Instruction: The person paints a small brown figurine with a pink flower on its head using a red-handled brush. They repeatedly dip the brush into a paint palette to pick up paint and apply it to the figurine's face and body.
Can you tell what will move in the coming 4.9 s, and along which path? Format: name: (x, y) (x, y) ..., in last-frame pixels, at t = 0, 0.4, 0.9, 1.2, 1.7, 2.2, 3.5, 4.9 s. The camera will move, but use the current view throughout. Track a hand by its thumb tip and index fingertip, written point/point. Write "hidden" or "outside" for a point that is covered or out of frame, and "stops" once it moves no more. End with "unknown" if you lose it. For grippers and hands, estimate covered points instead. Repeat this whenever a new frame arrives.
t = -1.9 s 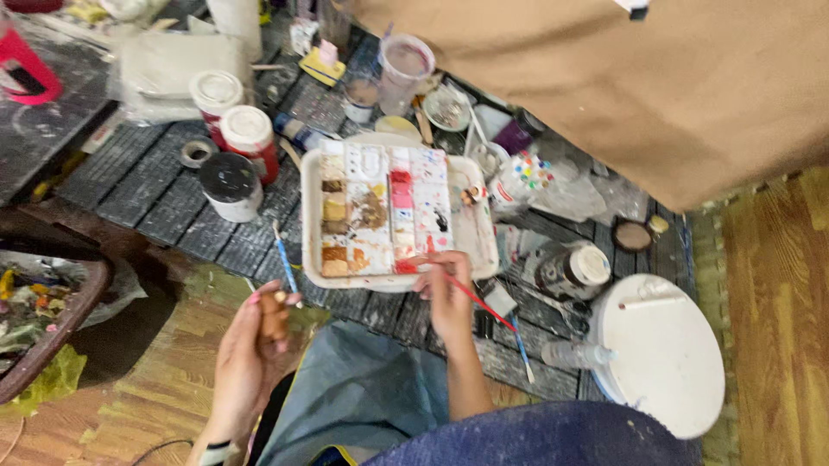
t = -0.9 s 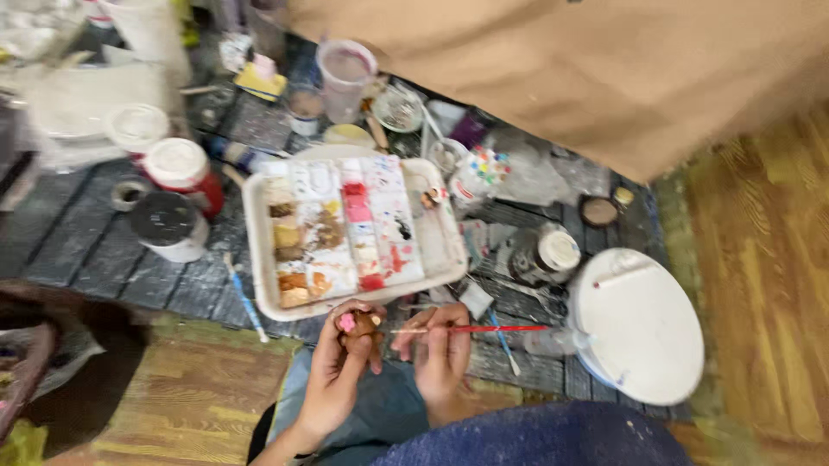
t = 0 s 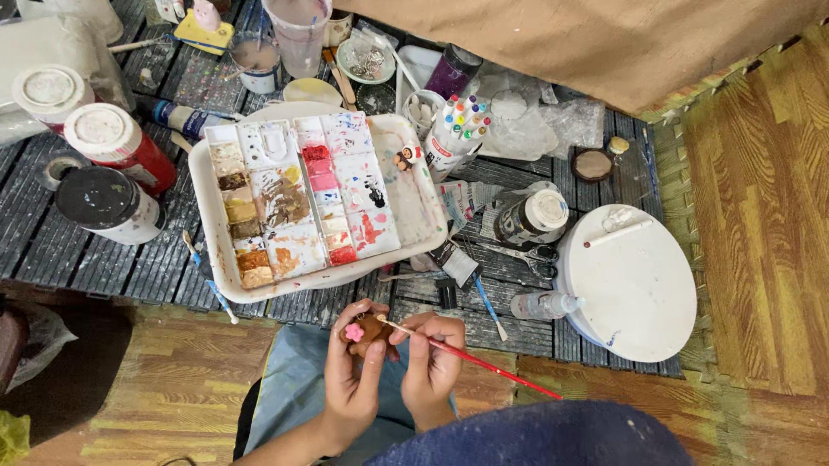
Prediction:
red-handled paintbrush: (471, 359) (471, 357) (472, 354) (473, 355) (474, 355) (473, 357) (474, 358) (464, 273)
left hand: (379, 346)/(364, 305) (382, 347)/(366, 306) (382, 345)/(368, 307) (384, 345)/(368, 306) (385, 348)/(370, 308) (382, 347)/(368, 308) (384, 348)/(370, 308) (380, 349)/(387, 307)
right hand: (417, 334)/(422, 331) (417, 332)/(422, 329) (419, 330)/(423, 329) (420, 332)/(425, 329) (417, 332)/(423, 329) (420, 333)/(425, 330) (420, 334)/(426, 331) (408, 302)/(412, 314)

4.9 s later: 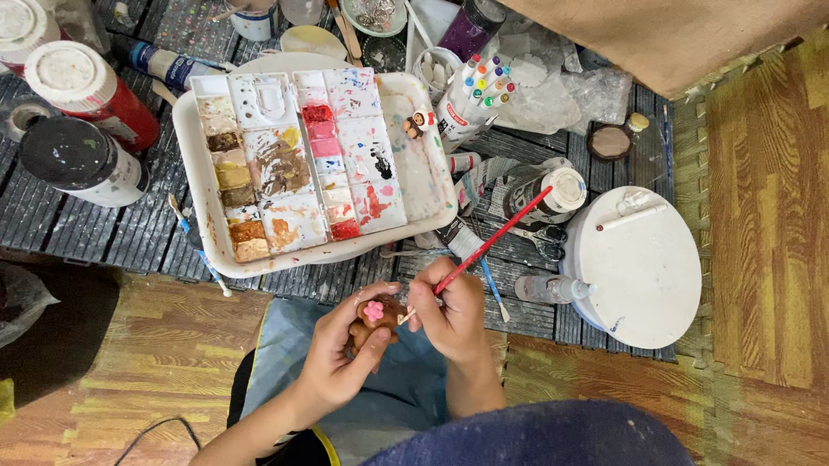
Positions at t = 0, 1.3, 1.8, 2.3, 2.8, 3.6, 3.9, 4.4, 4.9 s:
brown figurine with pink flower: (376, 318) (375, 317) (376, 318) (375, 318) (376, 318) (374, 318) (375, 318) (375, 316) (352, 279)
red-handled paintbrush: (478, 254) (484, 255) (478, 254) (489, 256) (487, 260) (489, 273) (491, 273) (526, 282) (524, 300)
left hand: (385, 330)/(393, 287) (385, 328)/(393, 285) (387, 328)/(394, 285) (385, 330)/(391, 285) (386, 332)/(393, 285) (385, 331)/(390, 284) (386, 329)/(391, 284) (386, 327)/(393, 284) (353, 297)/(345, 244)
right hand: (416, 282)/(419, 294) (421, 277)/(422, 289) (414, 280)/(418, 296) (425, 278)/(424, 289) (418, 281)/(419, 291) (419, 286)/(423, 298) (421, 283)/(423, 295) (468, 284)/(459, 284) (493, 288)/(475, 292)

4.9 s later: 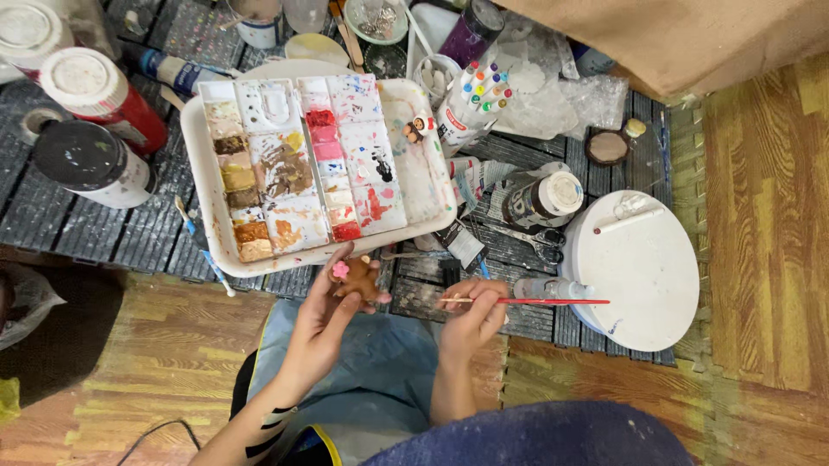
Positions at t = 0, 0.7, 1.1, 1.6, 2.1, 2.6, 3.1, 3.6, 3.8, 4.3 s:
brown figurine with pink flower: (355, 278) (252, 304) (270, 312) (293, 299) (235, 290) (215, 288) (205, 283) (210, 276) (214, 275) (234, 274)
red-handled paintbrush: (525, 302) (484, 319) (480, 301) (503, 313) (446, 293) (367, 248) (326, 246) (329, 248) (335, 250) (407, 260)
left hand: (356, 296)/(349, 244) (262, 323)/(230, 282) (259, 322)/(259, 288) (300, 319)/(278, 280) (243, 311)/(224, 280) (224, 307)/(199, 278) (207, 304)/(185, 267) (213, 299)/(191, 260) (221, 298)/(194, 259) (243, 292)/(220, 252)
right hand: (494, 289)/(476, 293) (461, 292)/(444, 286) (462, 293)/(458, 295) (491, 300)/(477, 309) (399, 282)/(399, 281) (321, 249)/(322, 251) (278, 250)/(291, 250) (288, 253)/(299, 249) (295, 252)/(305, 249) (355, 251)/(354, 243)

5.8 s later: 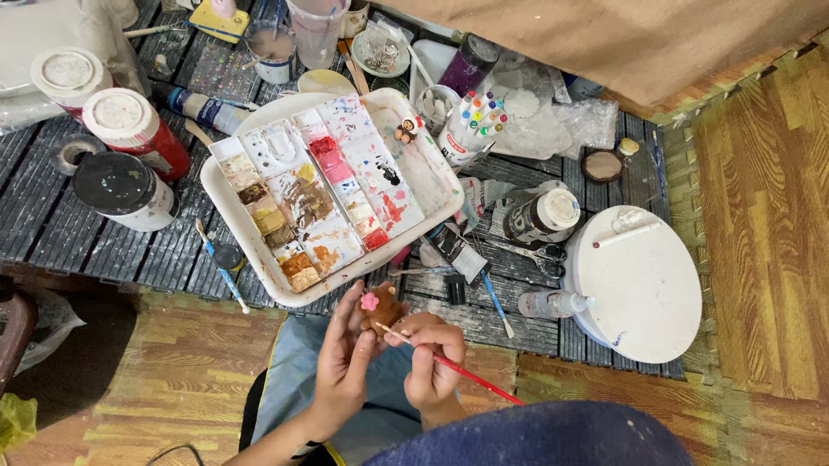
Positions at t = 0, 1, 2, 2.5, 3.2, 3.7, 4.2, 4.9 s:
left hand: (371, 334)/(358, 285) (384, 346)/(369, 304) stops

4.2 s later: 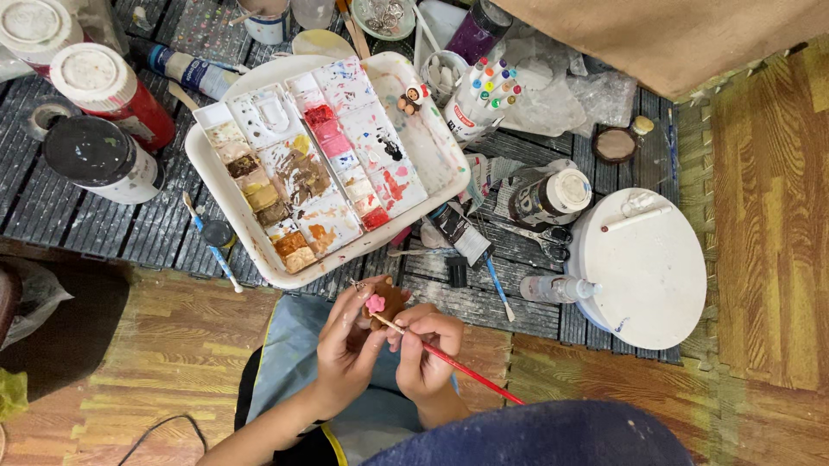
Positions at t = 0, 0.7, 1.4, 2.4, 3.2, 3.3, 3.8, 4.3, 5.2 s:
brown figurine with pink flower: (385, 303) (385, 303) (384, 301) (384, 301) (384, 301) (384, 301) (384, 302) (384, 302) (260, 303)
red-handled paintbrush: (451, 361) (453, 361) (459, 356) (460, 357) (464, 358) (465, 358) (468, 353) (467, 355) (376, 227)
left hand: (386, 330)/(371, 286) (387, 329)/(372, 285) (386, 326)/(372, 284) (390, 327)/(373, 286) (388, 327)/(373, 286) (390, 328)/(375, 287) (387, 327)/(371, 286) (388, 328)/(373, 287) (255, 318)/(256, 289)
right hand: (409, 333)/(419, 325) (413, 334)/(421, 326) (412, 331)/(419, 323) (410, 331)/(419, 323) (412, 330)/(419, 322) (413, 328)/(420, 322) (421, 327)/(426, 322) (416, 328)/(421, 321) (321, 241)/(339, 242)

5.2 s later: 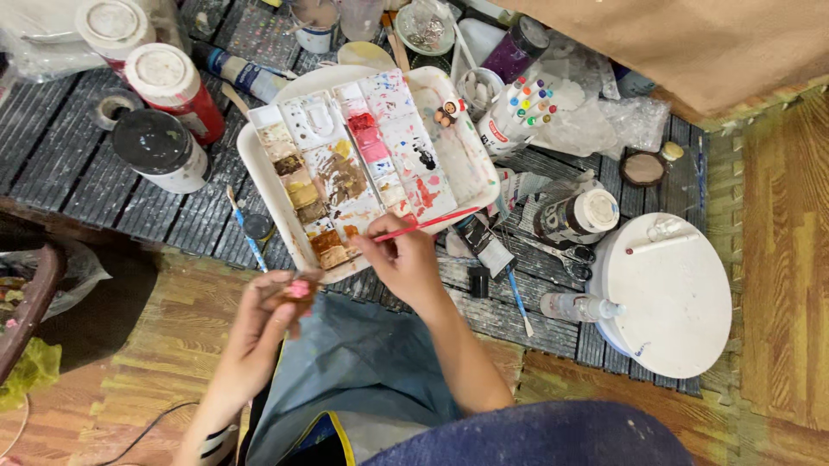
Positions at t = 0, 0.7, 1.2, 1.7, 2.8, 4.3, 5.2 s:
brown figurine with pink flower: (293, 293) (292, 297) (365, 311) (389, 331) stops
red-handled paintbrush: (408, 229) (382, 243) (481, 306) (523, 335) stops
left hand: (287, 306)/(291, 279) (304, 308)/(301, 277) (379, 323)/(378, 295) (403, 344)/(403, 312) (407, 344)/(408, 314) stops
right hand: (355, 239)/(372, 241) (343, 247)/(357, 247) (446, 305)/(447, 300) (469, 329)/(457, 322) stops

